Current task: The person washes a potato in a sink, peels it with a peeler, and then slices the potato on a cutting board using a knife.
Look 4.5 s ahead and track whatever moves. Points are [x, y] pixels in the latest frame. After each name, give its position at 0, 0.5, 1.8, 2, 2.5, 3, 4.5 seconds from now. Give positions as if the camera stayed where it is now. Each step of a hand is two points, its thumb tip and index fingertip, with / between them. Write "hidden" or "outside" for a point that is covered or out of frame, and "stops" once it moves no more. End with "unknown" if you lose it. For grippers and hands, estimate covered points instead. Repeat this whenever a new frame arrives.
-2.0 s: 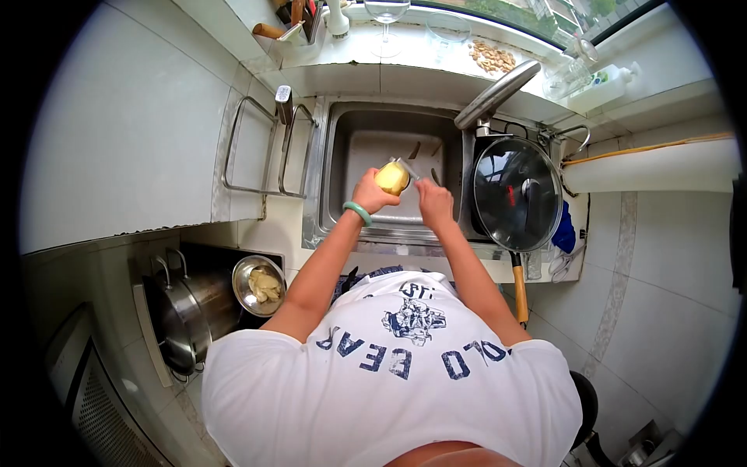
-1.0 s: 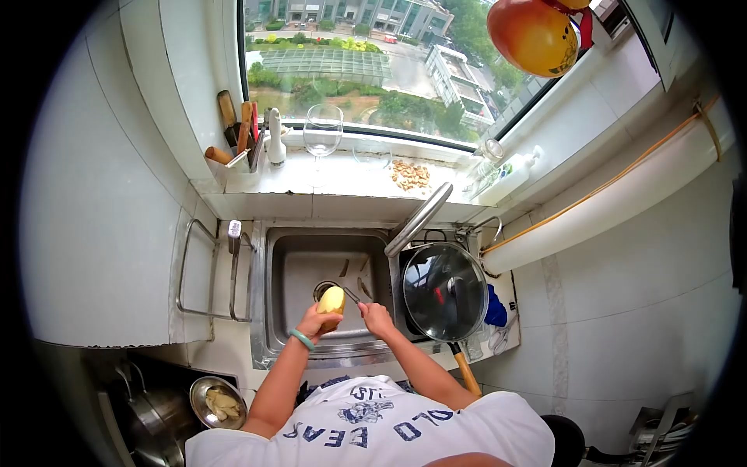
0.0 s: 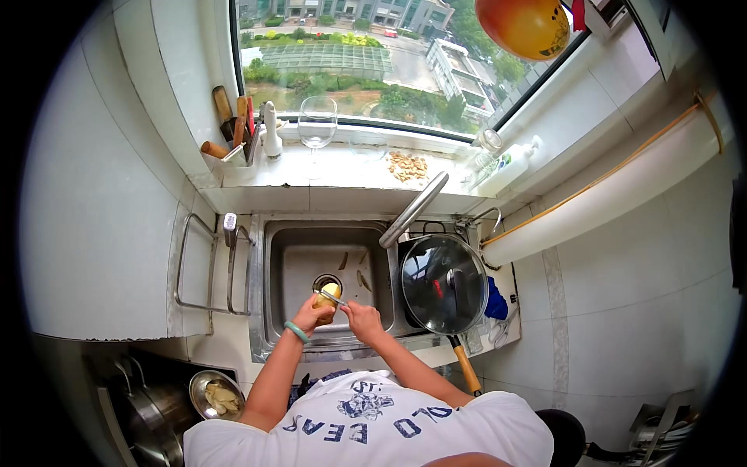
metal peeler: [334, 299] [358, 291] [352, 283] [337, 303] [347, 288] [346, 286] [347, 302]
left hand: [334, 311]/[331, 300] [340, 319]/[338, 298] [311, 285]/[338, 294] [314, 286]/[337, 295] [319, 290]/[341, 297] [346, 316]/[331, 294] [338, 330]/[329, 304]
right hand: [341, 307]/[351, 312] [362, 298]/[368, 308] [359, 294]/[363, 304] [347, 311]/[358, 315] [353, 292]/[350, 303] [347, 299]/[351, 304] [357, 310]/[368, 317]

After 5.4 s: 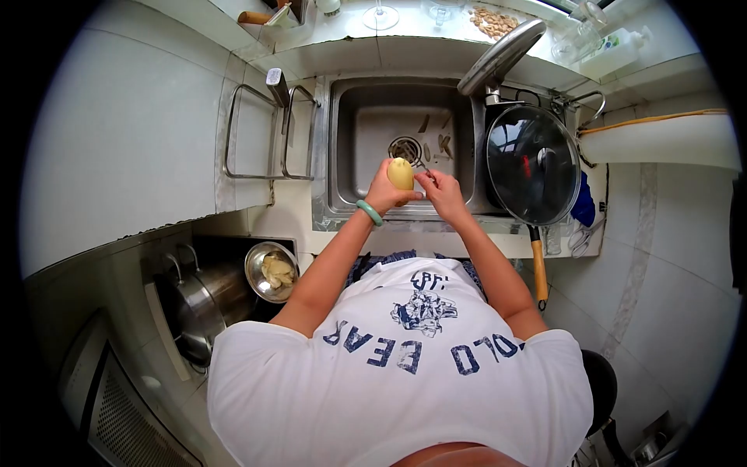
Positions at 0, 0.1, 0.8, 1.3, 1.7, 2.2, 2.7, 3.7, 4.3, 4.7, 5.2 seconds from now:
metal peeler: [421, 166] [414, 166] [415, 177] [412, 176] [418, 169] [422, 159] [429, 161] [430, 164] [406, 174] [422, 157] [432, 150]
left hand: [420, 195]/[407, 167] [416, 192]/[402, 168] [407, 199]/[395, 173] [401, 199]/[394, 175] [404, 197]/[396, 174] [403, 192]/[391, 167] [411, 183]/[407, 174] [418, 187]/[407, 154] [405, 189]/[408, 177] [404, 192]/[403, 172] [405, 192]/[397, 161]
right hand: [418, 176]/[422, 185] [421, 178]/[426, 185] [424, 186]/[436, 196] [420, 187]/[432, 195] [430, 178]/[437, 194] [431, 171]/[439, 184] [437, 173]/[443, 185] [418, 170]/[416, 181] [420, 181]/[428, 185] [430, 167]/[438, 179] [435, 164]/[435, 183]

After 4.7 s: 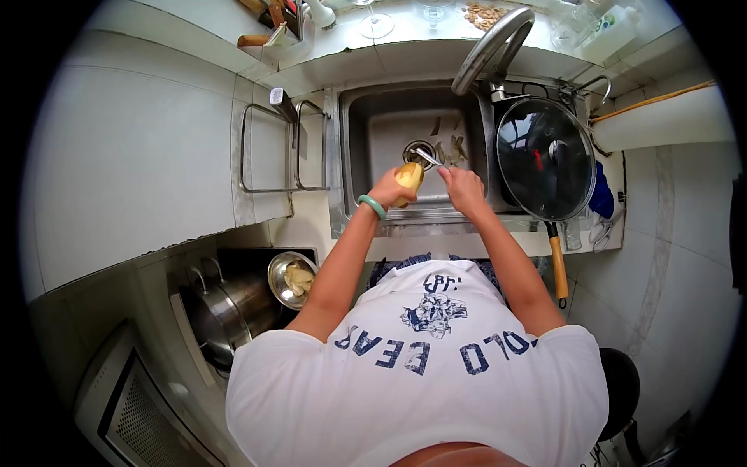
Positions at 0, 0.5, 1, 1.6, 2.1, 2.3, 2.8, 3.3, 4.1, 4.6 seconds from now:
left hand: [415, 197]/[414, 176] [417, 196]/[408, 166] [413, 178]/[407, 150] [415, 197]/[405, 172] [416, 202]/[407, 176] [421, 196]/[415, 165] [420, 186]/[417, 157] [417, 193]/[417, 170] stops

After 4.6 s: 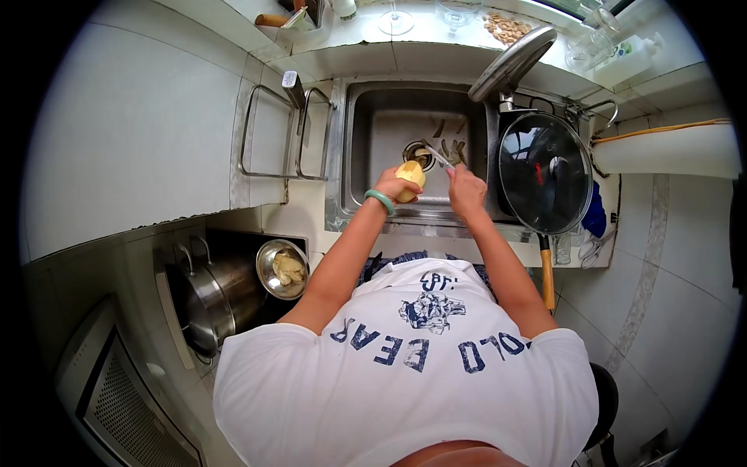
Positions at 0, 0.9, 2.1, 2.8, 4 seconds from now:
right hand: [447, 171]/[457, 174] [445, 169]/[453, 179] [454, 169]/[464, 170] [463, 172]/[463, 158] [446, 175]/[455, 186]

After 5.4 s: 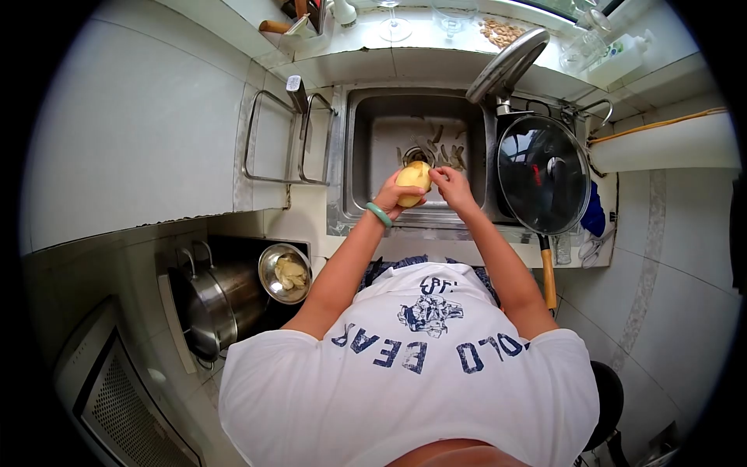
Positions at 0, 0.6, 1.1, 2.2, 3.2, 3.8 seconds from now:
metal peeler: [432, 169] [438, 170] [436, 174] [415, 174] [444, 166] [439, 162]
left hand: [423, 190]/[422, 170] [407, 200]/[411, 180] [412, 204]/[413, 184] [414, 196]/[413, 182] [415, 188]/[406, 166] [414, 187]/[404, 167]
right hand: [428, 171]/[432, 182] [441, 173]/[450, 182] [440, 179]/[448, 187] [425, 183]/[434, 190] [449, 174]/[458, 185] [443, 174]/[453, 184]

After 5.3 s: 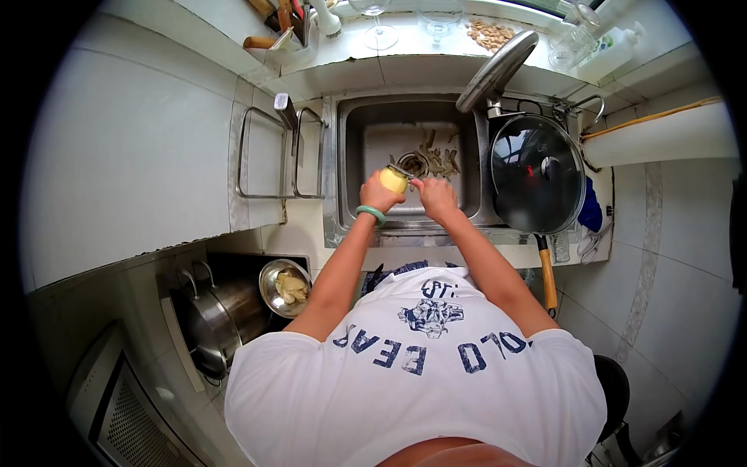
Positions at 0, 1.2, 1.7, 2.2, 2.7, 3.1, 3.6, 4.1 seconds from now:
potato: [393, 180] [404, 189] [405, 193] [419, 159] [434, 142] [430, 142] [436, 175] [422, 179]
metal peeler: [405, 174] [433, 166] [434, 174] [505, 109] [505, 106] [493, 124] [476, 196] [480, 226]
left hand: [400, 198]/[384, 179] [404, 215]/[410, 188] [406, 215]/[407, 189] [401, 142]/[428, 147] [421, 123]/[437, 124] [430, 127]/[432, 125] [429, 149]/[444, 157] [410, 160]/[423, 165]
right hand: [413, 179]/[426, 190] [443, 175]/[453, 187] [439, 181]/[453, 191] [514, 122]/[523, 121] [514, 122]/[518, 122] [502, 142]/[505, 143] [483, 209]/[488, 217] [486, 240]/[490, 234]

